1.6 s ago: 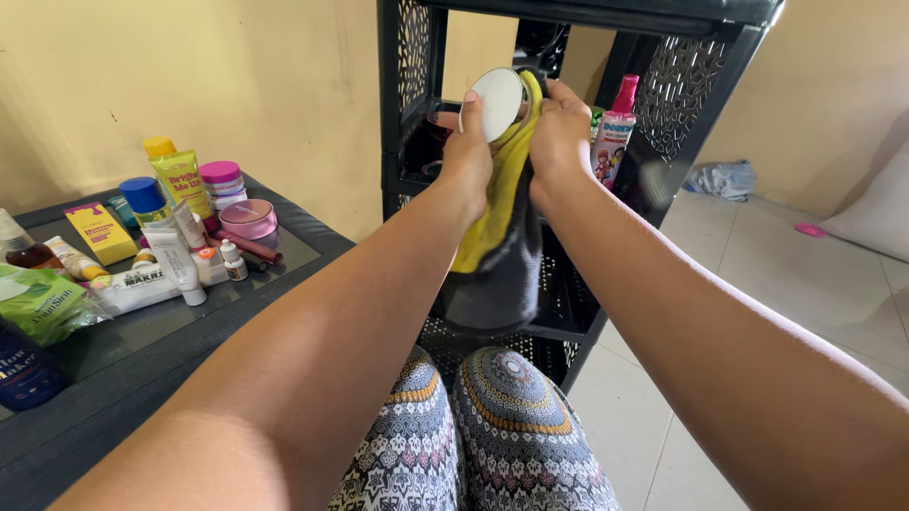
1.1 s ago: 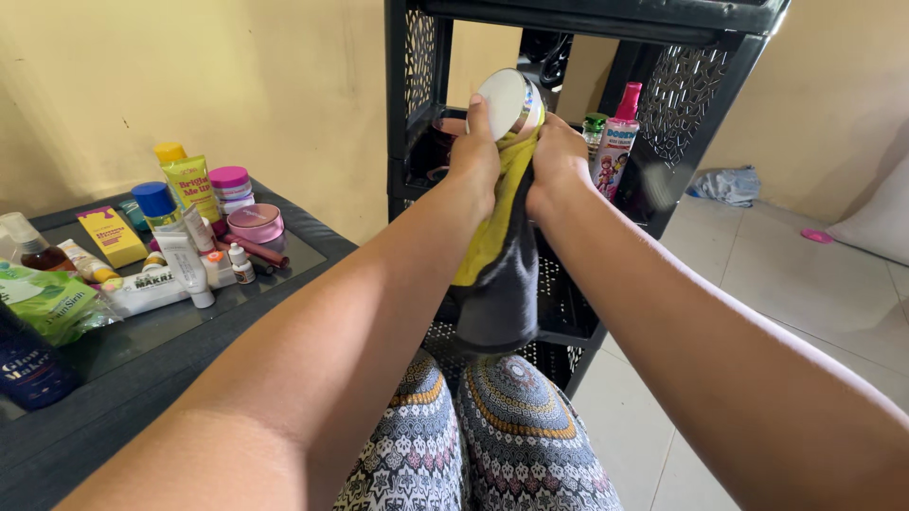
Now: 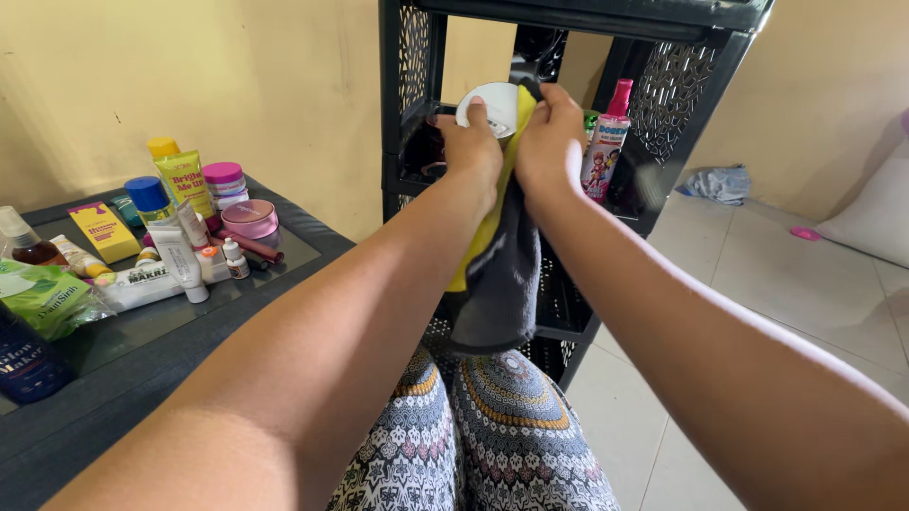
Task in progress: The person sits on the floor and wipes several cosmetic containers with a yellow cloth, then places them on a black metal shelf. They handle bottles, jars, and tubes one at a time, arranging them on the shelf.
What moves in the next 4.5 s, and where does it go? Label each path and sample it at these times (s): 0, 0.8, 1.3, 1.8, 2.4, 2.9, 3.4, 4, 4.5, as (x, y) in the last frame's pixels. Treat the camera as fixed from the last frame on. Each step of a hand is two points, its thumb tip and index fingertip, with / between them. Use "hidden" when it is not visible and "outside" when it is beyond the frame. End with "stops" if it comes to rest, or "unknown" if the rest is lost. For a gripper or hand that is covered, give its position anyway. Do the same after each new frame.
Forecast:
round jar with white lid: (490, 111) (438, 116) (476, 193) (518, 155) (515, 165) (504, 165) stops
yellow and grey cloth: (498, 238) (439, 304) (450, 344) stops
left hand: (473, 99)/(440, 118) (409, 97)/(422, 115) (464, 175)/(481, 180) (482, 137)/(493, 151) (479, 128)/(489, 134) (487, 139)/(499, 142) (472, 134)/(480, 138) (259, 140)/(281, 130) (95, 193)/(92, 185)
right hand: (546, 103)/(539, 87) (529, 105)/(514, 123) (503, 174)/(490, 189) (540, 150)/(539, 147) (545, 151)/(537, 155) (535, 151)/(528, 155) (531, 135)/(524, 133) (338, 128)/(330, 144) (182, 175)/(181, 168)

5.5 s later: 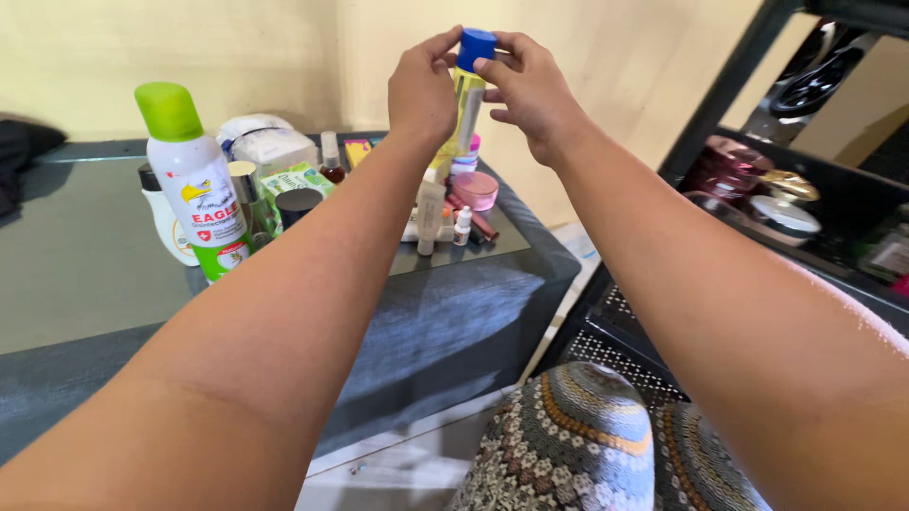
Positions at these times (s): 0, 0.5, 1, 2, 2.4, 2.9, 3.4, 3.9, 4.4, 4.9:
yellow-green bottle with blue cap: (470, 88) (608, 144) (790, 185) (831, 212) (821, 209) stops
small white tube: (429, 217) (429, 217) (429, 217) (429, 217) (429, 217) (429, 217) (429, 217) (429, 217) (454, 230) (582, 269)
left hand: (437, 61)/(455, 27) (610, 113)/(606, 101) (799, 164)/(790, 133) (822, 207)/(833, 199) (811, 206)/(812, 190) (773, 203)/(783, 183) (622, 179)/(644, 167) (438, 193)/(447, 165) (449, 220)/(446, 212) (581, 251)/(578, 247)
right hand: (480, 67)/(485, 43) (642, 106)/(630, 84) (846, 154)/(846, 130) (852, 215)/(860, 196) (824, 221)/(840, 200) (907, 217)/outside (757, 181)/(763, 175) (544, 197)/(544, 192) (467, 220)/(467, 224) (600, 261)/(600, 262)

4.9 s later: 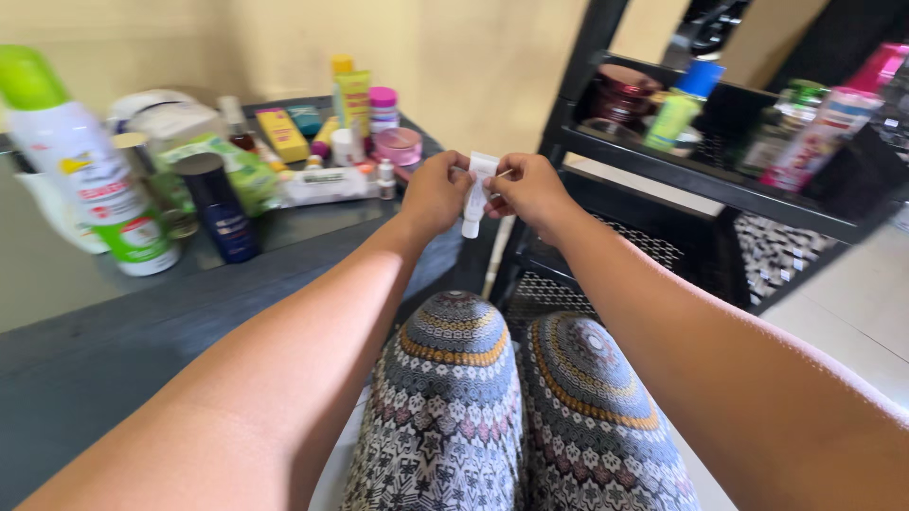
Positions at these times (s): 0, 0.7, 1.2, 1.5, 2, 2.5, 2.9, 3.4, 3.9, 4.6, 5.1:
small white tube: (477, 193) (602, 211) (589, 196) (582, 194) stops
maroon lip gloss tube: (401, 171) (401, 171) (401, 171) (401, 171) (401, 171) (401, 171) (401, 171) (401, 171) (401, 171) (406, 178) (443, 160)
left hand: (470, 174)/(469, 172) (581, 200)/(600, 193) (577, 198)/(591, 179) (570, 182)/(577, 184) (562, 193)/(569, 183) (566, 204)/(571, 186) (581, 206)/(582, 194) (525, 194)/(532, 187) (378, 166)/(378, 162) (368, 148)/(374, 139) (407, 141)/(407, 132)
right hand: (487, 180)/(488, 182) (619, 205)/(616, 205) (603, 185)/(603, 188) (596, 187)/(598, 188) (595, 191)/(590, 188) (613, 201)/(610, 190) (600, 193)/(596, 196) (557, 199)/(550, 210) (448, 167)/(446, 166) (416, 186)/(413, 174) (477, 164)/(464, 164)

